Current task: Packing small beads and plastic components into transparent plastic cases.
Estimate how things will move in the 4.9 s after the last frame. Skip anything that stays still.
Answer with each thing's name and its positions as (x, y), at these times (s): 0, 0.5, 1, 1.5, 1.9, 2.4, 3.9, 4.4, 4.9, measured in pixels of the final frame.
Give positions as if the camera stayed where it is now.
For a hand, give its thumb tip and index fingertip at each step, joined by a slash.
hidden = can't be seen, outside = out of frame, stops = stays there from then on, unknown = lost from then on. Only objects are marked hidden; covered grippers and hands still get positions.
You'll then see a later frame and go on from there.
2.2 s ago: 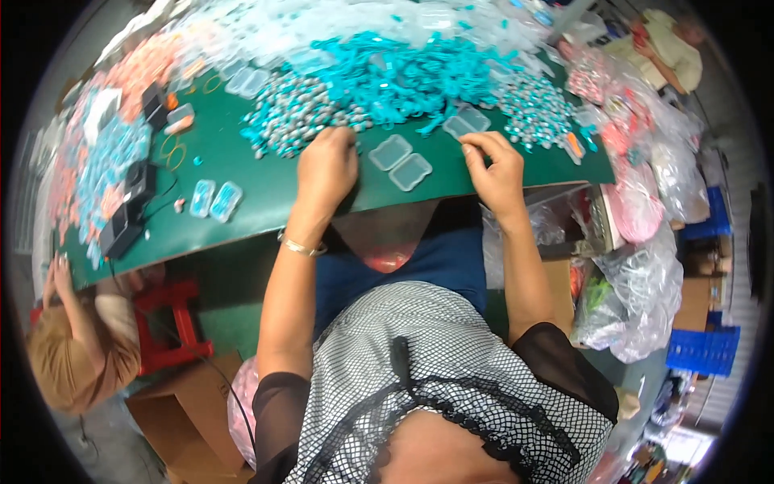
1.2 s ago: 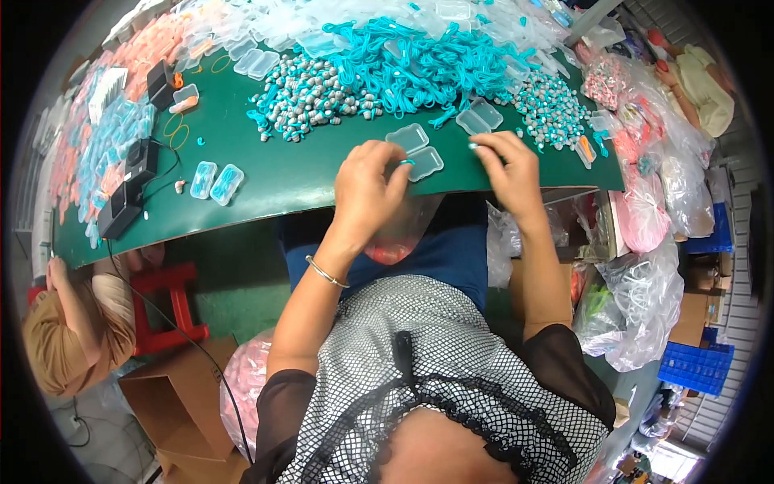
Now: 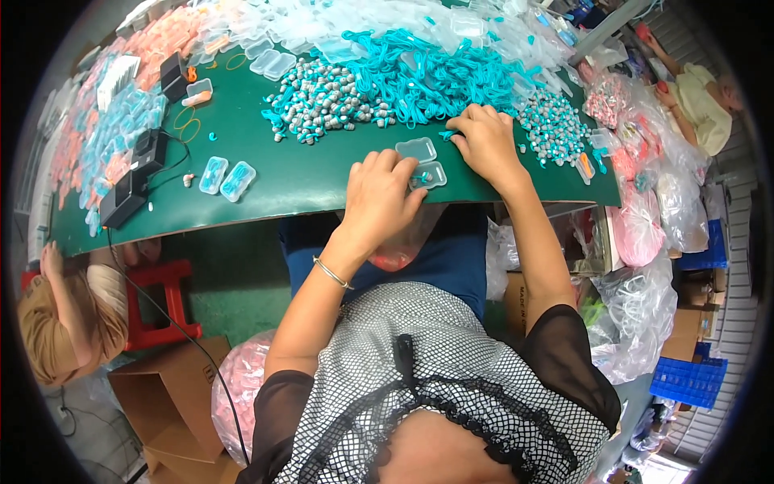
clear hinged plastic case: (420, 162) (413, 164) (415, 166) (417, 158) (414, 173) (412, 165) (427, 178) (427, 173) (418, 177)
coiled teal cord: (449, 134) (414, 171) (415, 173) (420, 173) (408, 183) (404, 177) hidden hidden hidden
left hand: (419, 192)/(414, 162) (413, 195)/(407, 166) (413, 196)/(406, 164) (416, 191)/(410, 164) (401, 200)/(394, 175) (397, 194)/(395, 168) (408, 195)/(395, 164) (412, 193)/(402, 171) (391, 194)/(388, 171)
right hand: (455, 138)/(451, 129) (425, 174)/(425, 162) (434, 174)/(429, 167) (434, 173)/(429, 166) (417, 167)/(414, 155) (404, 155)/(406, 144) (436, 169)/(436, 167) (441, 163)/(443, 161) (419, 184)/(424, 177)

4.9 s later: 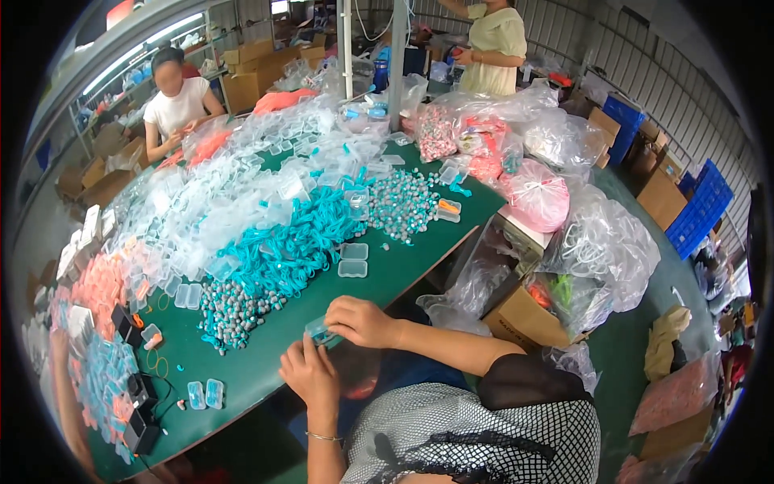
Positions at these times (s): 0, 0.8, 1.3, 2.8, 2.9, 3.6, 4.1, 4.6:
clear hinged plastic case: (321, 330) (324, 330) (323, 341) (185, 380) stops
clear hinged plastic case: (353, 260) (353, 260) (353, 260) (353, 260) (353, 260) (353, 260) (333, 299) (332, 300)
left hand: (320, 348)/(307, 335) (320, 341)/(313, 324) (319, 348)/(312, 341) (192, 385)/(178, 379) (188, 379)/(176, 372) (212, 368)/(202, 358) (280, 306)/(275, 303) (278, 326)/(276, 320)
right hand: (331, 330)/(330, 323) (334, 336)/(328, 326) (328, 344)/(321, 334) (351, 286)/(345, 284) (360, 280)/(355, 278) (362, 278)/(360, 267) (356, 312)/(353, 306) (394, 248)/(390, 239)

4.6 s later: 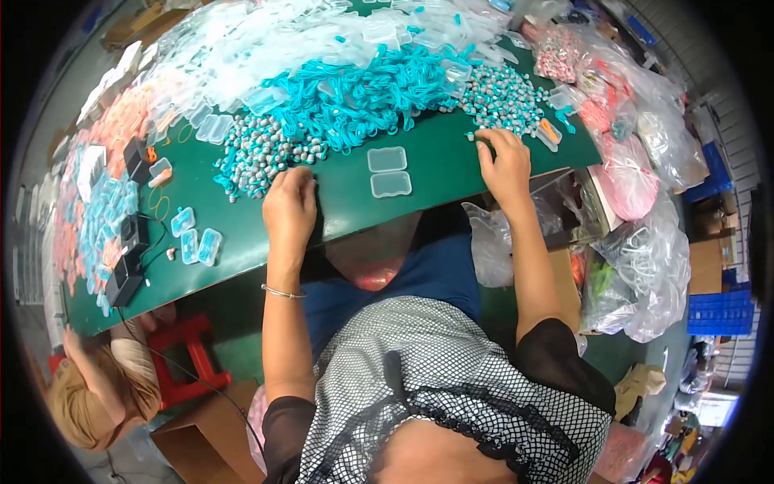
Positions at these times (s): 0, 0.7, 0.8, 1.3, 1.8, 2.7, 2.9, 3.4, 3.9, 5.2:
clear hinged plastic case: (388, 172) (388, 172) (388, 172) (391, 168) (389, 174) (366, 191) (365, 192) (369, 191) (375, 201) (240, 227)
grey and teal earplug bead: hidden (335, 194) (337, 194) (391, 185) (394, 188) hidden hidden hidden hidden hidden
grey and teal earplug bead: (470, 136) (427, 169) (419, 172) (400, 183) (404, 185) (404, 185) hidden hidden hidden hidden
left hand: (311, 182)/(311, 175) (328, 198)/(325, 190) (330, 198)/(327, 190) (383, 185)/(382, 178) (389, 199)/(379, 170) (373, 223)/(359, 193) (374, 222)/(359, 193) (373, 221)/(356, 188) (374, 211)/(364, 196) (269, 225)/(255, 209)
right hand: (479, 144)/(479, 133) (434, 172)/(431, 162) (427, 174)/(424, 165) (404, 186)/(404, 181) (397, 163)/(396, 159) (391, 193)/(385, 188) (388, 194)/(378, 189) (384, 172)/(373, 161) (388, 207)/(379, 187) (384, 133)/(372, 128)

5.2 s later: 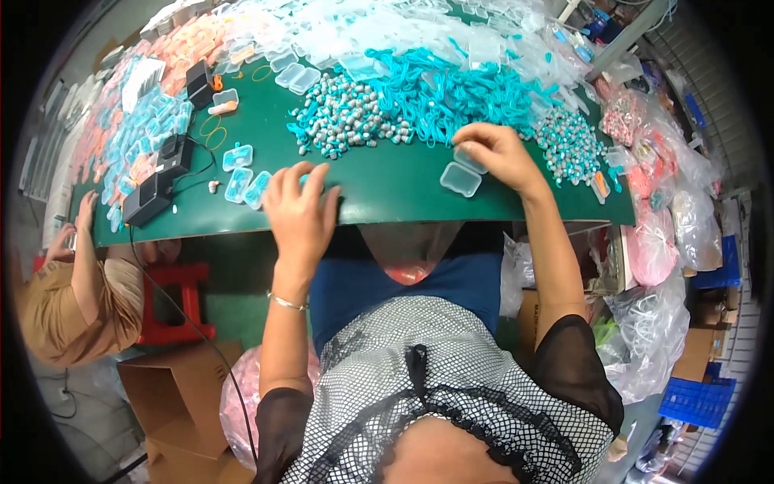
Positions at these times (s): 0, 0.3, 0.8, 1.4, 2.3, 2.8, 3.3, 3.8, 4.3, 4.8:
clear hinged plastic case: (466, 168) (457, 188) (457, 188) (457, 188) (456, 185) (454, 187) (448, 188) (441, 189) (436, 191) (435, 190)
grey and teal earplug bead: hidden hidden hidden (401, 164) (447, 203) (436, 206) (436, 206) (436, 206) (436, 206) hidden
coiled teal cord: hidden hidden hidden hidden hidden hidden hidden hidden (465, 120) (435, 199)
left hand: (331, 189)/(324, 169) (393, 151)/(392, 142) (400, 154)/(390, 153) (404, 164)/(401, 160) (445, 203)/(442, 195) (439, 213)/(443, 185) (437, 216)/(437, 187) (435, 218)/(431, 188) (431, 222)/(425, 192) (431, 221)/(425, 190)
right hand: (466, 138)/(456, 130) (469, 162)/(463, 150) (530, 179)/(527, 172) (540, 158)/(543, 155) (462, 204)/(462, 200) (477, 203)/(478, 198) (553, 178)/(553, 172) (480, 149)/(480, 142) (461, 125)/(463, 116) (453, 198)/(450, 188)

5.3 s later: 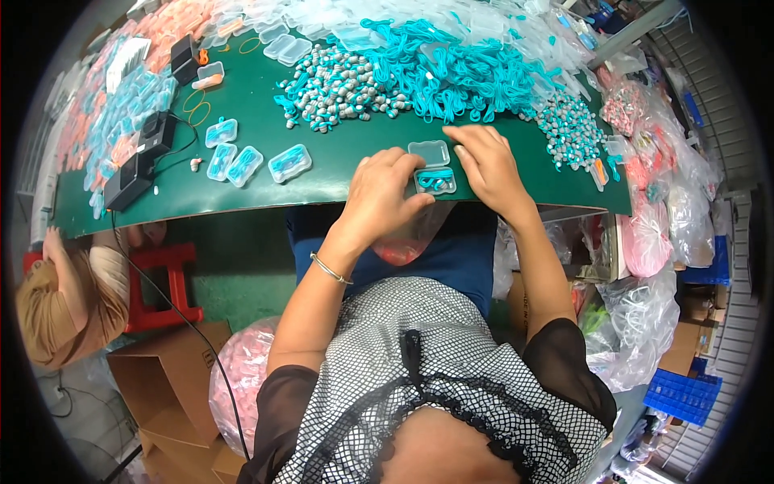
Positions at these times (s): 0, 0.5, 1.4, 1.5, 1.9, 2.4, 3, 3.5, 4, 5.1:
clear hinged plastic case: (432, 167) (435, 178) (254, 122) (259, 118) (260, 129) stops
clear hinged plastic case: (288, 48) (288, 48) (288, 48) (288, 48) (298, 48) (277, 43) (450, 142) (453, 146) (417, 131) (439, 165)
clear hinged plastic case: hidden hidden hidden hidden hidden (277, 43) (455, 145) (463, 145) (482, 151) (493, 155)
left hand: (427, 201)/(419, 169) (430, 195)/(424, 160) (272, 134)/(247, 135) (271, 126)/(246, 129) (309, 60)/(284, 35) (285, 57)/(267, 32) (443, 152)/(436, 122) (448, 153)/(441, 132) (395, 121)/(398, 114) (430, 194)/(427, 166)
right hand: (457, 153)/(448, 130) (442, 194)/(440, 167) (415, 170)/(407, 161) (413, 171)/(406, 164) (406, 175)/(401, 171) (404, 175)/(401, 172) (455, 147)/(453, 118) (461, 148)/(454, 125) (488, 158)/(483, 141) (506, 175)/(509, 167)

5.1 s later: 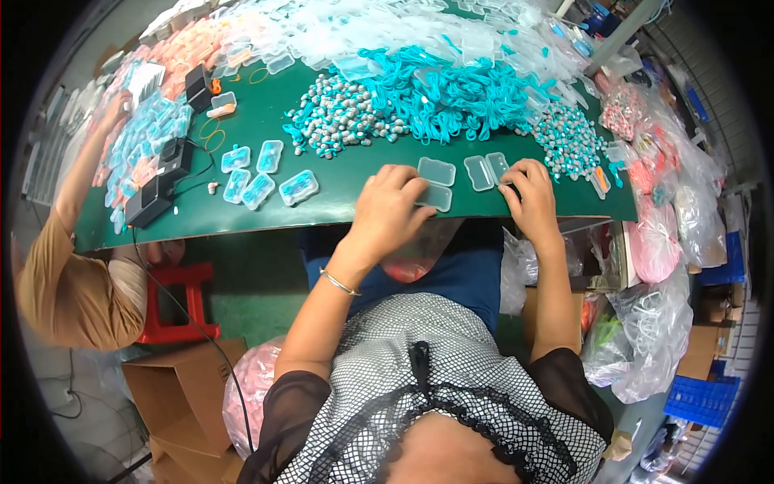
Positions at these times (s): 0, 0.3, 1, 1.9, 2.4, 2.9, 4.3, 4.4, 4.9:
clear hinged plastic case: (435, 184) (438, 177) (433, 177) (433, 177) (433, 178) (416, 180) stops
clear hinged plastic case: (487, 171) (476, 170) (468, 166) stops
grey and teal earplug bead: hidden hidden hidden (425, 184) (403, 196) (403, 196) (403, 196) (403, 196) hidden
grey and teal earplug bead: hidden hidden (557, 168) (467, 178) (416, 196) stops
coiled teal cord: hidden hidden hidden hidden hidden (454, 136) (449, 133) (448, 124) (412, 188)
left hand: (429, 212)/(425, 185) (444, 206)/(434, 180) (379, 166)/(379, 165) (424, 191)/(422, 183) (432, 201)/(426, 180) (413, 211)/(405, 179) stops
right hand: (504, 190)/(506, 181) (473, 187)/(486, 186) (554, 169)/(555, 167) (477, 180)/(476, 173) (450, 171)/(451, 168) (460, 142)/(462, 131) (456, 137)/(456, 128) (459, 129)/(460, 119) (430, 186)/(427, 178)

